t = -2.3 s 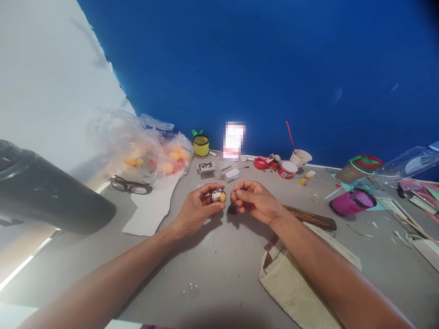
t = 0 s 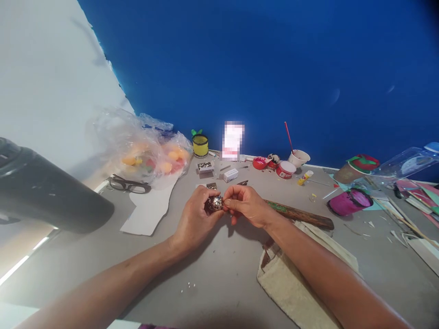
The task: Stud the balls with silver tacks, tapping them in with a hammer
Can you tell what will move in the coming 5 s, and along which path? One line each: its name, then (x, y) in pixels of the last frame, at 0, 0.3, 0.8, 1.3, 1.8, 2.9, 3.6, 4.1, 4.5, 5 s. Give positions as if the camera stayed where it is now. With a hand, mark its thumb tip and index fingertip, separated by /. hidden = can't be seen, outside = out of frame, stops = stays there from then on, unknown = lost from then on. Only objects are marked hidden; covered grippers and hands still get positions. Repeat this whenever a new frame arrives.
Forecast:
yellow ball studded with silver tacks: (216, 203) (218, 205) (222, 207) (223, 203) (221, 204) (220, 199) (210, 192) (212, 194) (211, 198) (213, 191)
wooden-handled claw hammer: (281, 210) (281, 210) (281, 210) (281, 210) (281, 210) (278, 208) (274, 185) (268, 188) (268, 193) (267, 183)
left hand: (225, 207)/(221, 199) (225, 209)/(222, 201) (230, 215)/(226, 204) (231, 213)/(228, 196) (232, 214)/(224, 198) (229, 209)/(226, 192) (219, 198)/(217, 182) (223, 202)/(221, 195) (218, 205)/(214, 194) (220, 201)/(218, 187)
right hand: (221, 203)/(226, 202) (222, 204)/(226, 195) (226, 208)/(227, 200) (235, 196)/(238, 200) (225, 206)/(232, 208) (239, 205)/(246, 197) (251, 181)/(250, 176) (244, 184)/(241, 182) (243, 186)/(240, 187) (249, 181)/(249, 178)

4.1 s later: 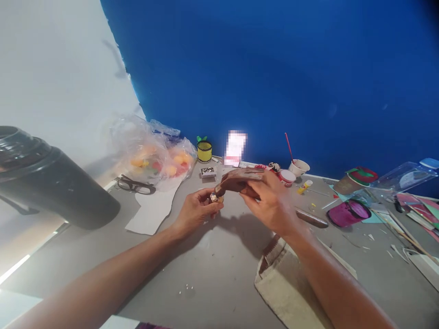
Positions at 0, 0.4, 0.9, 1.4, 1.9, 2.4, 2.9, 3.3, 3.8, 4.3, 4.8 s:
yellow ball studded with silver tacks: (214, 197) (213, 202) (215, 195) (215, 196) (215, 197) (195, 184) hidden hidden hidden hidden hidden
wooden-handled claw hammer: (268, 194) (268, 199) (267, 189) (273, 191) (274, 195) (269, 200) (286, 216) (276, 215) (277, 212) (277, 213) (279, 216)
left hand: (225, 206)/(222, 199) (219, 208)/(216, 198) (222, 204)/(220, 191) (215, 187)/(222, 192) (211, 186)/(223, 201) (194, 175)/(204, 178) (216, 195)/(216, 200) (210, 197)/(210, 202) (209, 191)/(209, 199) (208, 192)/(208, 197) (212, 190)/(214, 195)
right hand: (245, 189)/(242, 187) (244, 191)/(241, 192) (250, 186)/(250, 183) (258, 183)/(256, 181) (252, 187)/(251, 191) (247, 193)/(247, 186) (249, 205)/(250, 205) (246, 202)/(247, 202) stops

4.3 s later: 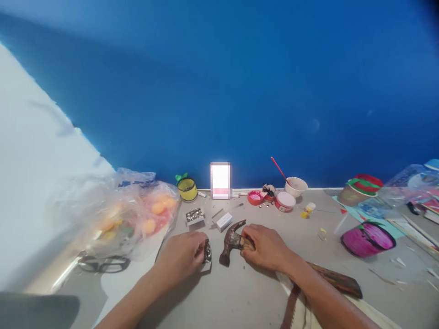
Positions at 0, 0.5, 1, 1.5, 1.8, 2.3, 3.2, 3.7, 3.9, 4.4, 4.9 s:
yellow ball studded with silver tacks: hidden hidden (216, 261) (209, 256) (204, 252) (214, 259) (215, 268) (217, 272) stops
silver tack: hidden hidden (225, 254) (229, 252) (232, 251) (230, 257) (223, 267) (224, 271) stops
left hand: (198, 249)/(199, 256) (203, 246)/(205, 252) (220, 257)/(225, 258) (231, 258)/(231, 259) (213, 262)/(212, 241) (214, 270)/(220, 244) (223, 277)/(222, 258) (227, 280)/(227, 259) (227, 280)/(227, 262) stops
right hand: (249, 250)/(249, 245) (249, 250)/(249, 245) (227, 255)/(226, 255) (227, 258)/(230, 256) (232, 250)/(233, 249) (230, 259)/(231, 257) (224, 270)/(226, 267) (224, 274)/(227, 270) stops

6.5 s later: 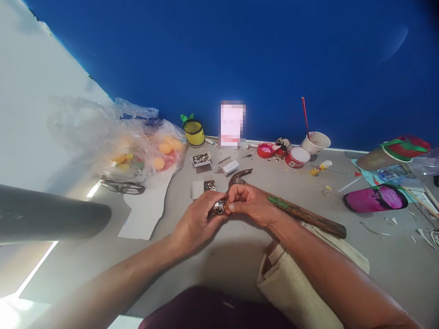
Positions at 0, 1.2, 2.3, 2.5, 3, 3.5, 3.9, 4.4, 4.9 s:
yellow ball studded with silver tacks: (219, 207) (220, 210) (217, 203) (213, 204) (206, 193) (206, 195) (208, 198) (202, 189) (181, 188)
wooden-handled claw hammer: (285, 206) (285, 206) (286, 207) (285, 207) (282, 193) (272, 202) (278, 203) (285, 198) (297, 211)
left hand: (225, 211)/(227, 200) (226, 213)/(229, 206) (225, 209)/(228, 191) (219, 205)/(224, 197) (216, 202)/(213, 181) (217, 205)/(218, 186) (217, 206)/(212, 184) (207, 196)/(210, 179) (199, 186)/(196, 192)
right hand: (227, 208)/(231, 204) (226, 215)/(232, 202) (241, 184)/(249, 185) (241, 195)/(250, 189) (257, 178)/(255, 177) (243, 192)/(237, 188) (245, 189)/(244, 187) (252, 182)/(258, 187) (250, 198)/(257, 200)

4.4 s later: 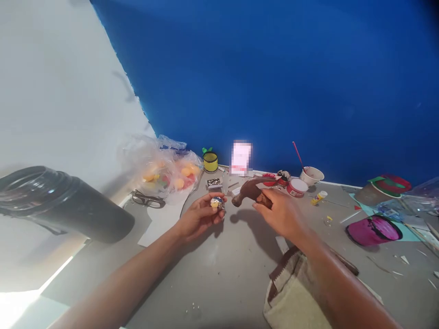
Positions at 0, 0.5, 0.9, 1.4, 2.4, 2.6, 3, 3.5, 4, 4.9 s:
yellow ball studded with silver tacks: (217, 204) (200, 202) hidden hidden hidden hidden (224, 213) (225, 218) (228, 219) (227, 222)
wooden-handled claw hammer: (285, 217) (299, 233) (295, 235) (295, 235) (291, 231) stops
silver tack: hidden hidden hidden hidden (229, 221) (230, 223) (235, 215) (235, 215) (234, 218) (233, 221)
left hand: (221, 209)/(223, 197) (214, 202)/(211, 208) (220, 212)/(220, 217) (218, 212)/(219, 216) (231, 223)/(228, 226) (232, 217)/(229, 226) (231, 218)/(232, 209) (233, 228)/(227, 212) (229, 228)/(233, 211) (233, 228)/(234, 214)
right hand: (257, 203)/(263, 207) (256, 220)/(262, 223) (255, 223)/(259, 221) (255, 225)/(259, 218) (232, 221)/(229, 223) (234, 220)/(230, 222) (235, 218)/(237, 214) (236, 216)/(236, 215) (234, 219)/(236, 217) (233, 224)/(235, 221)

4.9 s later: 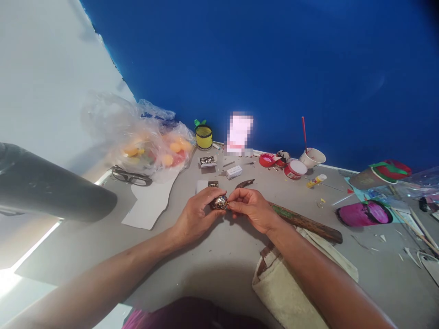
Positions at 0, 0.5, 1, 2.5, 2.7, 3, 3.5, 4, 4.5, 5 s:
yellow ball studded with silver tacks: (220, 203) (221, 204) (214, 191) (210, 189) (209, 186) (205, 186) (194, 179) (185, 174) (189, 177) (189, 177)
left hand: (226, 210)/(228, 196) (228, 210)/(227, 199) (223, 199)/(220, 182) (208, 182)/(218, 182) (205, 180)/(215, 181) (201, 173)/(211, 186) (186, 171)/(201, 173) (178, 163)/(192, 170) (182, 166)/(197, 173) (185, 167)/(196, 173)
right hand: (227, 206)/(229, 203) (223, 205)/(228, 203) (252, 208)/(257, 201) (252, 194)/(249, 189) (251, 203)/(250, 199) (251, 198)/(250, 197) (243, 175)/(243, 183) (218, 186)/(218, 187) (214, 192)/(212, 193) (213, 190)/(209, 190)

